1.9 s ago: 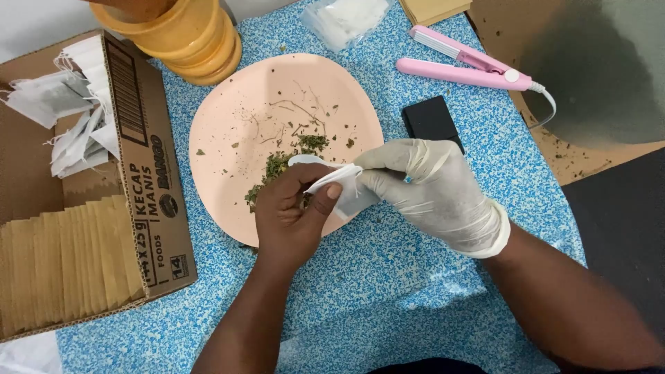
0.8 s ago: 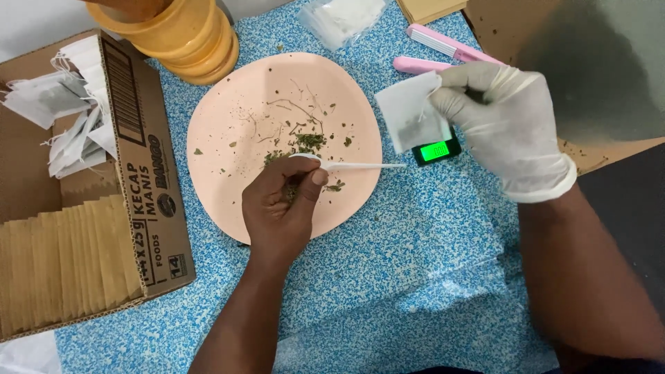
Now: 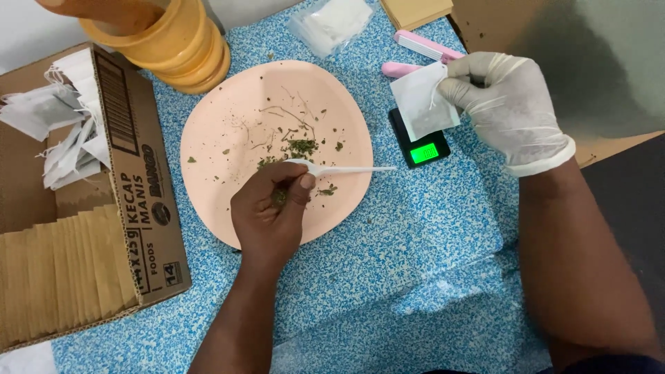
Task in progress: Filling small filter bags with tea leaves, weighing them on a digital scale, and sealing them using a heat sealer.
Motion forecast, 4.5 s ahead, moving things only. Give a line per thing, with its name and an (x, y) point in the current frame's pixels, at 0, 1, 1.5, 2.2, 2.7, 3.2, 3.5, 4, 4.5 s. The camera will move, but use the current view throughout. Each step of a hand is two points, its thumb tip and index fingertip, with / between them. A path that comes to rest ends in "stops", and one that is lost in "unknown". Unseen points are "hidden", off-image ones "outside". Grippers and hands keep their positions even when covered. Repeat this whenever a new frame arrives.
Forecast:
white filter tea bag: (424, 102) (418, 115) (428, 88) (414, 113) stops
right hand: (441, 88)/(438, 81) (432, 103)/(429, 92) (446, 75)/(446, 69) (429, 100)/(425, 88) (431, 102)/(430, 94) (439, 80)/(450, 75) (449, 70)/(451, 70) (455, 64)/(452, 62) (452, 66)/(450, 62)

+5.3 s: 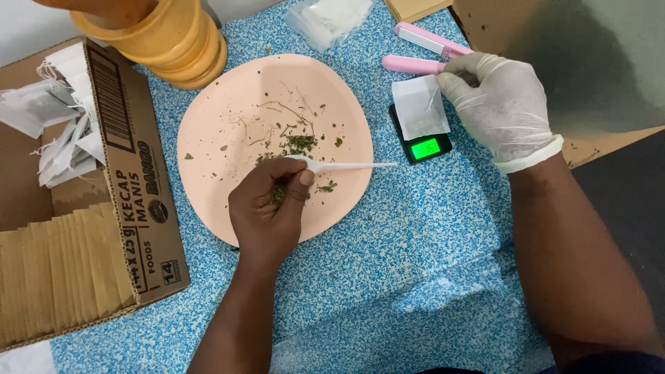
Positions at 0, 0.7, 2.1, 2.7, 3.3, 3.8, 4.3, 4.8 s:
white filter tea bag: (420, 107) (417, 106) (215, 142) (224, 146) (236, 148) (244, 148) stops
white plastic spoon: (335, 166) (335, 166) (322, 167) (316, 167) (332, 167) stops
left hand: (308, 175)/(305, 166) (308, 176)/(304, 165) (212, 149)/(203, 178) (212, 152)/(209, 156) (227, 153)/(222, 147) (235, 153)/(227, 147) stops
right hand: (441, 79)/(444, 70) (429, 94)/(430, 61) (344, 161)/(344, 139) (329, 169)/(338, 161) (355, 137)/(347, 131) (418, 116)/(404, 90) (421, 115)/(402, 93) (421, 115)/(404, 96)

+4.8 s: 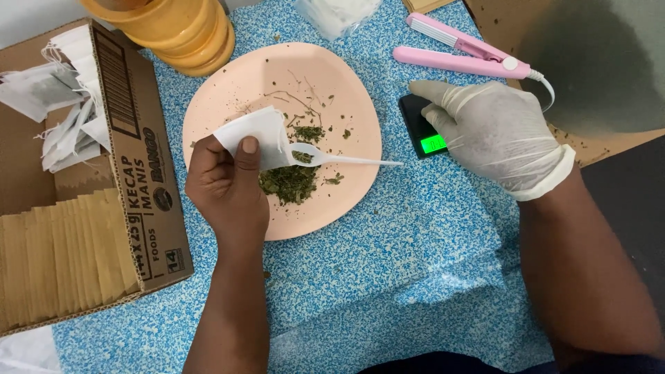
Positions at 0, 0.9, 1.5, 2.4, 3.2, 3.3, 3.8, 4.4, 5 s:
white filter tea bag: (257, 138) (261, 139) (261, 138) (305, 158) (419, 81) (431, 81) (424, 99) stops
left hand: (248, 140)/(240, 135) (254, 140)/(249, 137) (254, 141)/(248, 135) (296, 158)/(288, 154) (303, 156)/(291, 139) stops
right hand: (433, 109)/(416, 89) (461, 131)/(460, 107) (455, 132)/(457, 108) (368, 160)/(359, 116) (434, 94)/(436, 93) (450, 90)/(450, 81) (443, 107)/(441, 94) (460, 62)/(461, 49) (477, 48)/(470, 39)

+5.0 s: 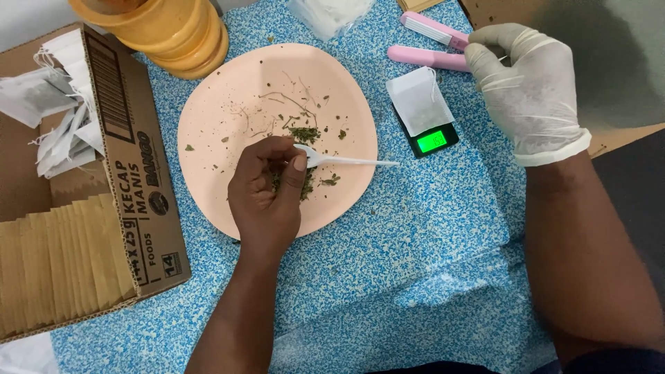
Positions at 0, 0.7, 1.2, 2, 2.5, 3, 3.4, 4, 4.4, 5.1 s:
white filter tea bag: (420, 102) (420, 102) (420, 102) (420, 102) (417, 103) (420, 100) (422, 95) (332, 151) (308, 151) (256, 141)
white plastic spoon: (339, 160) (339, 160) (339, 160) (339, 160) (339, 160) (339, 160) (339, 160) (339, 160) (331, 160) (320, 161)
left hand: (300, 160)/(290, 143) (302, 161)/(292, 144) (304, 161)/(297, 145) (305, 162)/(299, 147) (306, 162)/(300, 147) (306, 162)/(300, 148) (306, 161)/(302, 147) (326, 171)/(299, 123) (317, 169)/(308, 142) (249, 145)/(252, 144)
right hand: (471, 46)/(464, 36) (467, 48)/(461, 38) (464, 50)/(459, 38) (442, 75)/(438, 58) (433, 96)/(432, 69) (432, 104)/(431, 70) (439, 88)/(441, 40) (360, 159)/(360, 110) (331, 162)/(328, 119) (323, 166)/(341, 144)

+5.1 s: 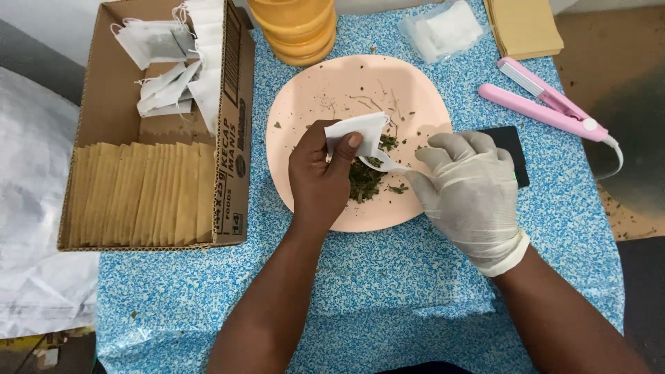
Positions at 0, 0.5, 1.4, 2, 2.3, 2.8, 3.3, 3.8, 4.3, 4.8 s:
white filter tea bag: (359, 134) (360, 136) (383, 136) (386, 141) (386, 146) (385, 129) (402, 136) stops
white plastic spoon: (396, 168) (398, 168) (440, 130) (431, 137) (425, 146) (438, 134) (441, 143) stops
left hand: (354, 136)/(353, 136) (350, 134)/(351, 133) (361, 144)/(359, 145) (359, 147)/(365, 132) (367, 144)/(378, 124) (368, 148)/(354, 107) (380, 157)/(376, 127) stops
right hand: (402, 174)/(424, 158) (416, 179)/(420, 170) (460, 140)/(465, 132) (453, 139)/(455, 133) (442, 151)/(444, 141) (457, 138)/(461, 130) (448, 147)/(451, 137) (443, 150)/(445, 142) (447, 152)/(448, 142) (445, 155)/(444, 142)

